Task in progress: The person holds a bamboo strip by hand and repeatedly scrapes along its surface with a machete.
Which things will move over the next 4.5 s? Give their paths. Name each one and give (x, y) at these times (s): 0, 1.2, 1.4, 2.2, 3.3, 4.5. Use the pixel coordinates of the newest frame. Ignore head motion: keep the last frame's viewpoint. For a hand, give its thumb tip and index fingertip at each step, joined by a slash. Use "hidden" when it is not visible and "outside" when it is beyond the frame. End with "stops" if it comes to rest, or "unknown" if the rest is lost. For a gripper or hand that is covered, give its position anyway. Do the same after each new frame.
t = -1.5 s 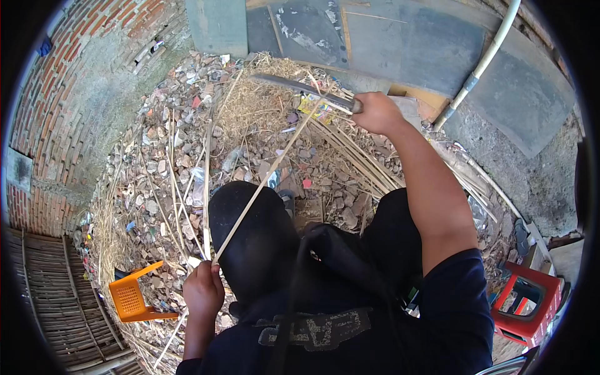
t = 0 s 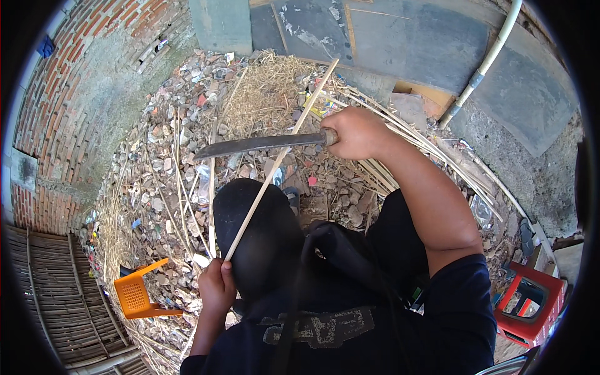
machete: (267, 142) (270, 127) (258, 162) (276, 147) (272, 145) (384, 52)
long thin bamboo strip: (269, 178) (271, 182) (269, 183) (273, 179) (272, 179) (274, 166)
right hand: (336, 147)/(333, 138) (329, 145)/(329, 135) (322, 154)/(321, 143) (343, 140)/(339, 132) (337, 140)/(334, 132) (389, 94)/(393, 92)

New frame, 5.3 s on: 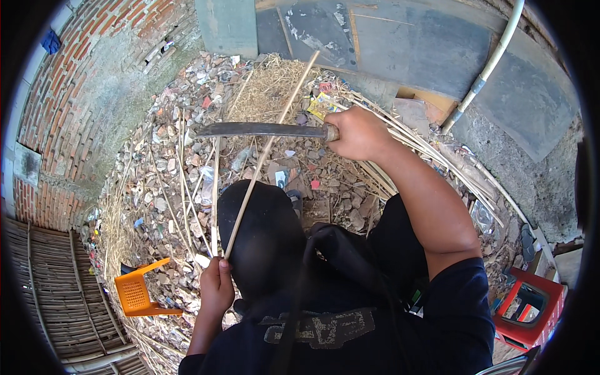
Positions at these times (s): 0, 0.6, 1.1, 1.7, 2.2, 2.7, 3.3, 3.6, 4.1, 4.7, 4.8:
machete: (268, 129) (256, 157) (261, 161) (276, 120) (266, 138) (252, 172) (291, 106) (260, 155) (258, 158) (266, 141) (259, 149)
long thin bamboo strip: (259, 169) (274, 177) (275, 182) (276, 181) (272, 178) (266, 178) (275, 177) (268, 176) (270, 177) (275, 179) (275, 179)
left hand: (224, 259)/(229, 268) (233, 258)/(231, 272) (235, 258)/(231, 272) (232, 257)/(231, 271) (232, 257)/(230, 270) (231, 256)/(230, 269) (232, 252)/(229, 266) (231, 258)/(228, 272) (231, 261)/(232, 275) (237, 255)/(232, 269) (237, 256)/(232, 270)
right hand: (335, 143)/(334, 132) (325, 163)/(322, 154) (326, 162)/(326, 152) (337, 143)/(337, 136) (328, 152)/(326, 145) (319, 159)/(318, 151) (343, 130)/(343, 124) (327, 153)/(324, 142) (329, 160)/(326, 147) (325, 160)/(324, 154) (322, 165)/(320, 157)

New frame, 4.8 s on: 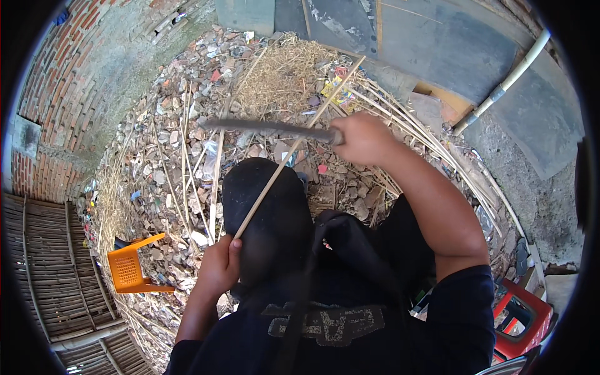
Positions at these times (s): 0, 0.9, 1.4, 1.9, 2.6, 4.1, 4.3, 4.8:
machete: (272, 127) (275, 119) (279, 125) (310, 81) (297, 108) (274, 136) (279, 131) (273, 131)
left hand: (239, 239)/(232, 253) (240, 239)/(234, 252) (235, 245)/(231, 256) (228, 244)/(226, 256) (225, 247)/(227, 265) (230, 248)/(235, 262) (234, 249)/(234, 261) (236, 249)/(230, 258)
right hand: (338, 150)/(336, 142) (339, 138)/(339, 130) (348, 138)/(346, 126) (358, 124)/(357, 116) (371, 119)/(364, 108) (347, 145)/(345, 132) (346, 146)/(345, 136) (338, 149)/(337, 140)

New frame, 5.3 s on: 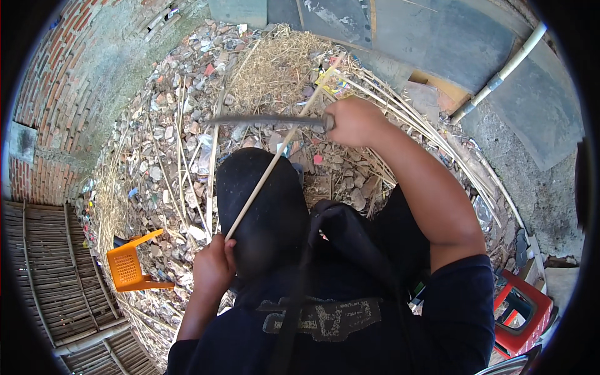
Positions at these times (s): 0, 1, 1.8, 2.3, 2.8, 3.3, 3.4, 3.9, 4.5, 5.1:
machete: (270, 119) (269, 130) (298, 79) (314, 78) (314, 74) (312, 74) (293, 105) (370, 29) (286, 105) (286, 90)
long thin bamboo strip: (275, 162) (278, 159) (280, 150) (283, 150) (284, 150) (285, 153) (283, 153) (255, 151) (270, 154) (273, 154)
left hand: (231, 240)/(222, 248) (233, 242)/(225, 249) (232, 237)/(224, 243) (233, 236)/(225, 242) (232, 234)/(225, 241) (228, 239)/(221, 249) (227, 239)/(219, 250) (214, 248)/(219, 265) (224, 247)/(227, 261) (224, 241)/(224, 248)
right hand: (333, 137)/(334, 128) (340, 135)/(340, 126) (356, 114)/(354, 107) (371, 101)/(370, 95) (374, 103)/(371, 96) (374, 99)/(373, 94) (363, 103)/(362, 100) (395, 83)/(397, 81) (351, 120)/(346, 112) (350, 121)/(348, 114)

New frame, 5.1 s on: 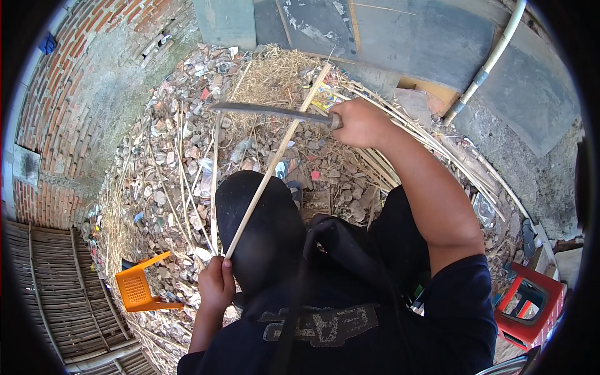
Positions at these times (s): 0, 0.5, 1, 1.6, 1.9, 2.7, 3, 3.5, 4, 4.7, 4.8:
machete: (276, 111) (254, 154) (287, 106) (295, 94) (312, 89) (285, 131) (388, 50) (347, 72) (279, 115) (254, 154) (257, 147)
long thin bamboo strip: (269, 173) (268, 177) (272, 180) (273, 178) (275, 179) (274, 177) (269, 168) (254, 159) (263, 159) stops
left hand: (227, 259)/(228, 266) (226, 260)/(225, 265) (226, 259)/(224, 263) (225, 258)/(221, 261) (226, 256)/(222, 259) (225, 256)/(222, 259) (226, 259)/(224, 263) (223, 253)/(226, 259) (225, 247)/(225, 248) (231, 242)/(228, 240) (233, 241)/(229, 238)
right hand: (340, 136)/(338, 128) (324, 152)/(323, 144) (339, 137)/(339, 131) (350, 124)/(348, 118) (361, 117)/(359, 110) (359, 120)/(350, 113) (394, 91)/(397, 88) (352, 98)/(355, 92) (340, 131)/(337, 122) (316, 157)/(320, 147) (313, 156)/(319, 146)

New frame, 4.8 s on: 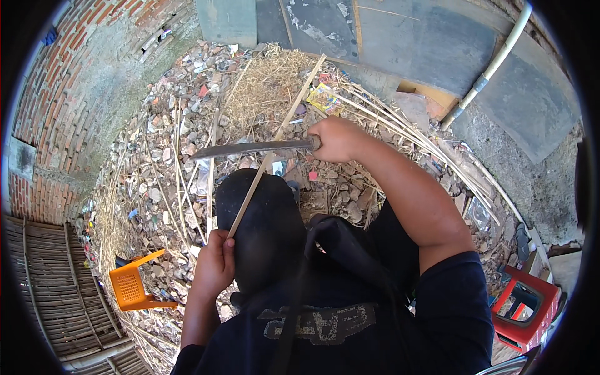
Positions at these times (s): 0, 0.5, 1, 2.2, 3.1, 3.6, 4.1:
machete: (256, 146) (259, 136) (251, 156) (284, 97) (314, 77) (351, 47) (343, 40)
long thin bamboo strip: (266, 160) (265, 163) (266, 165) (268, 158) (266, 177) (252, 150) (243, 144)
left hand: (231, 241)/(227, 238) (233, 244)/(228, 238) (232, 242)/(227, 237) (232, 240)/(226, 235) (227, 249)/(223, 245) (216, 241)/(224, 253) (217, 241)/(221, 251)
right hand: (312, 157)/(318, 146) (322, 153)/(320, 141) (320, 157)/(319, 146) (341, 125)/(339, 118) (357, 111)/(356, 104) (366, 95)/(374, 90) (359, 93)/(368, 88)

